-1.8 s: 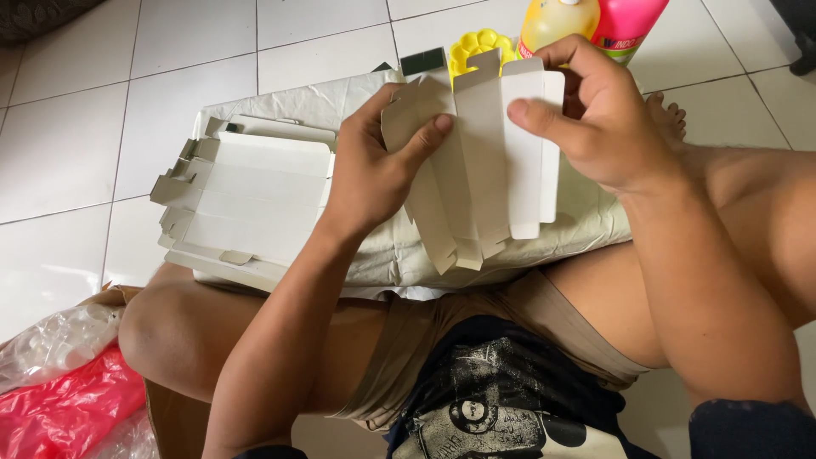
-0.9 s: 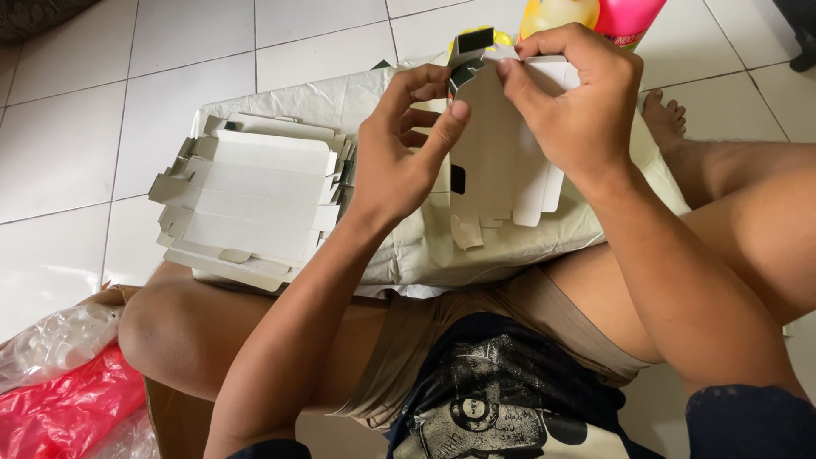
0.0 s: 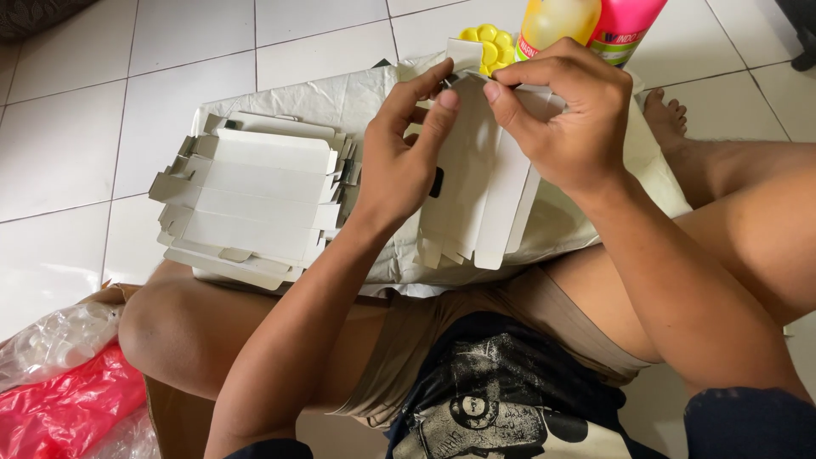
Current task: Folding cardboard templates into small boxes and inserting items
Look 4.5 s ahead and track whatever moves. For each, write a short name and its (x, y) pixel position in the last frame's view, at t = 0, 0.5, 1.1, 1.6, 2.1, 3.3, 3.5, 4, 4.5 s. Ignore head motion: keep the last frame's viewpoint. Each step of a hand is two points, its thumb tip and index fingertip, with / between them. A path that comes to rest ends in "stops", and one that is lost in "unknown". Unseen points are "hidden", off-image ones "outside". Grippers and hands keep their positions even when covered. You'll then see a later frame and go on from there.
printed cardboard box template: (485, 166) (480, 171) (480, 190) (467, 209) (443, 209) (431, 216) (418, 222) (415, 218) (406, 80)
left hand: (449, 98)/(449, 62) (471, 118)/(460, 71) (441, 99)/(451, 64) (459, 118)/(463, 59) (437, 101)/(465, 75) (467, 109)/(481, 92) (471, 123)/(481, 98) (471, 131)/(478, 103) (425, 127)/(435, 99)
right hand: (493, 75)/(500, 79) (500, 93)/(489, 84) (529, 65)/(527, 74) (499, 88)/(494, 87) (495, 101)/(494, 86) (495, 124)/(512, 142) (492, 123)/(525, 142) (491, 131)/(524, 147) (512, 98)/(525, 122)

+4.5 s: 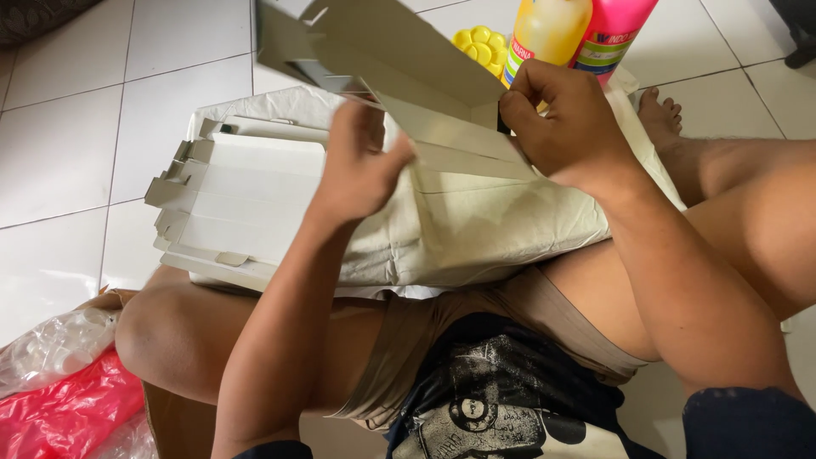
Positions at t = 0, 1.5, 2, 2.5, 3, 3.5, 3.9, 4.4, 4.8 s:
printed cardboard box template: (402, 83) (490, 162) (473, 161) (470, 161) (467, 164) (466, 164) (461, 170) (463, 188) (466, 238)
left hand: (421, 130)/(430, 102) (457, 129)/(467, 70) (431, 135)/(456, 80) (425, 118)/(455, 76) (436, 122)/(459, 78) (430, 122)/(443, 114) (436, 111)/(434, 78) (450, 114)/(445, 84) (447, 164)/(442, 162)
right hand: (507, 100)/(520, 124) (502, 86)/(501, 75) (510, 87)/(497, 77) (517, 83)/(505, 75) (504, 98)/(494, 85) (498, 112)/(503, 82) (500, 114)/(481, 106) (487, 104)/(494, 108) (466, 158)/(478, 160)

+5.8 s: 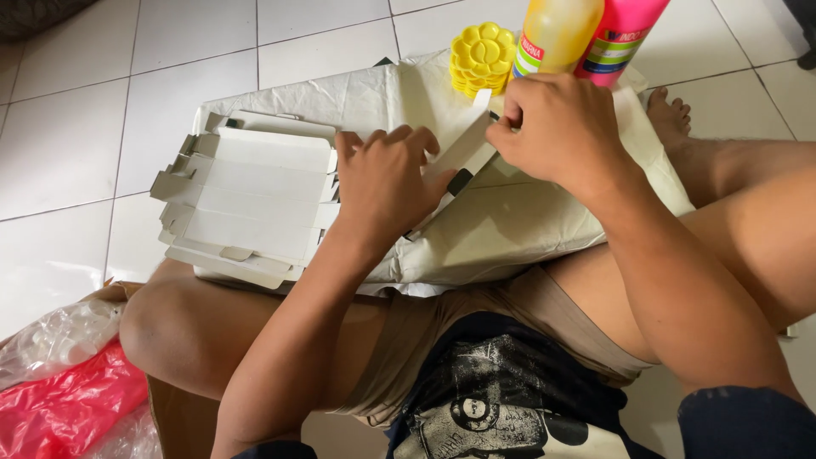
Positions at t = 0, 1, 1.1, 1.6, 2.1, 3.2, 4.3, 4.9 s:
printed cardboard box template: (459, 166) (466, 166) (466, 171) (448, 84) (439, 55) (455, 58) (463, 89) (489, 147)
left hand: (453, 169)/(430, 157) (408, 147)/(418, 159) (420, 155)/(425, 163) (353, 77)/(327, 43) (330, 59)/(325, 40) (339, 66)/(333, 20) (376, 79)/(383, 38) (407, 162)/(422, 142)
right hand: (507, 125)/(524, 130) (503, 130)/(507, 137) (493, 148)/(482, 136) (493, 88)/(516, 97) (529, 59)/(546, 9) (571, 21)/(575, 25) (546, 52)/(543, 7) (548, 109)/(554, 101)

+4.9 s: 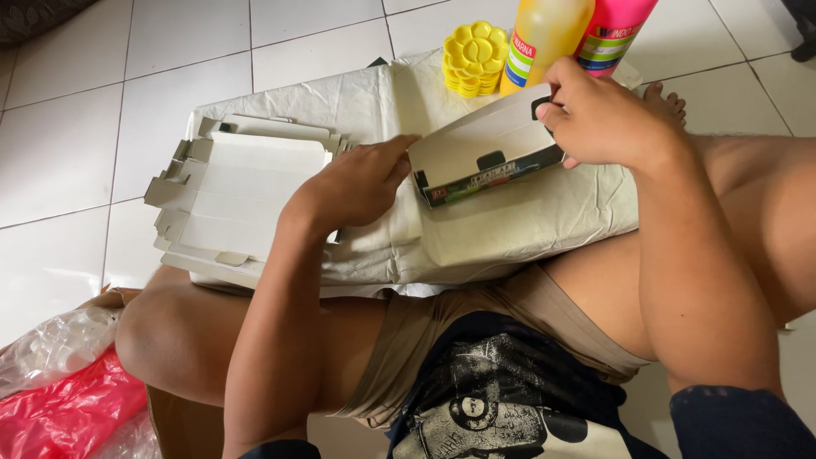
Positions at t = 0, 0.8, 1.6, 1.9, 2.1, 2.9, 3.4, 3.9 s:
printed cardboard box template: (485, 147) (476, 150) (474, 158) (475, 160) (474, 160) (475, 161) (476, 160) (463, 73)
left hand: (403, 162)/(418, 142) (402, 141)/(421, 121) (413, 156)/(419, 147) (415, 155)/(419, 145) (414, 153)/(422, 144) (435, 170)/(436, 163) (428, 177)/(434, 156) (365, 80)/(349, 48)
right hand: (543, 108)/(549, 101) (545, 125)/(538, 116) (524, 164)/(532, 143) (524, 163)/(527, 148) (525, 163)/(528, 147) (520, 178)/(520, 163) (522, 174)/(520, 157) (559, 67)/(576, 27)

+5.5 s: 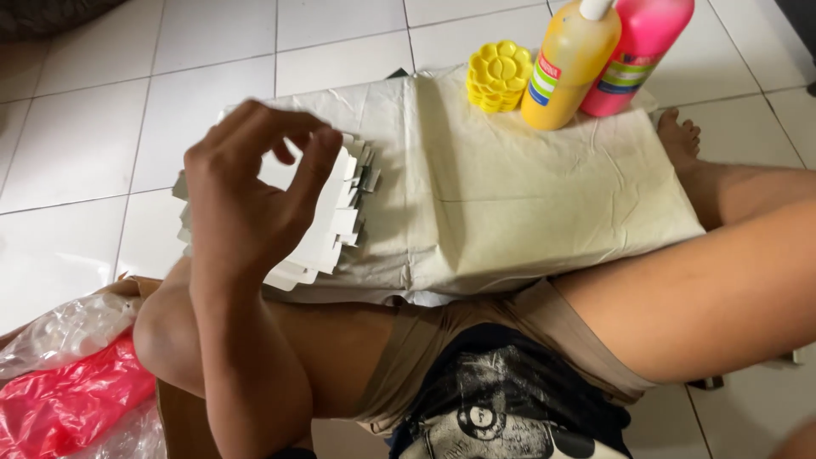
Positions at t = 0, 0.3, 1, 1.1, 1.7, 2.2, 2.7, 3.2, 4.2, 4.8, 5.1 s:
printed cardboard box template: (306, 210) (284, 212) (358, 148) (372, 130) (487, 128) (492, 186) (486, 183) (482, 179) stops
left hand: (332, 129)/(329, 145) (299, 174)/(313, 142) (302, 82)/(306, 79) (287, 54)/(273, 39) (399, 124)/(377, 70) (414, 126)/(408, 100) (473, 261)/(453, 202) (456, 221)/(450, 219) (492, 229)/(465, 218) (498, 223)/(470, 209) (500, 228)/(472, 208)

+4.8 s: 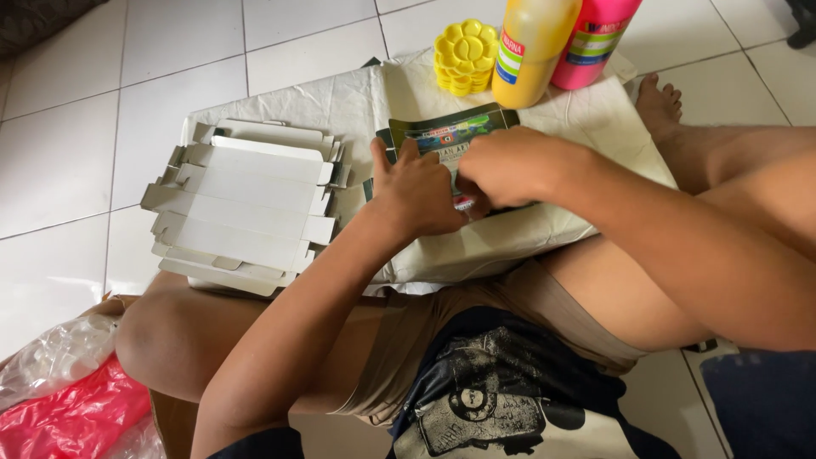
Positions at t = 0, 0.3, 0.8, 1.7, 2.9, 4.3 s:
left hand: (466, 208)/(439, 196) (469, 212)/(441, 195) (466, 214)/(437, 201) (457, 215)/(437, 207) (449, 241)/(444, 199) (446, 217)/(448, 208)
right hand: (499, 184)/(494, 190) (482, 200)/(485, 200) (477, 208)/(484, 192) (490, 202)/(488, 201) (488, 216)/(485, 211) (499, 203)/(495, 188)

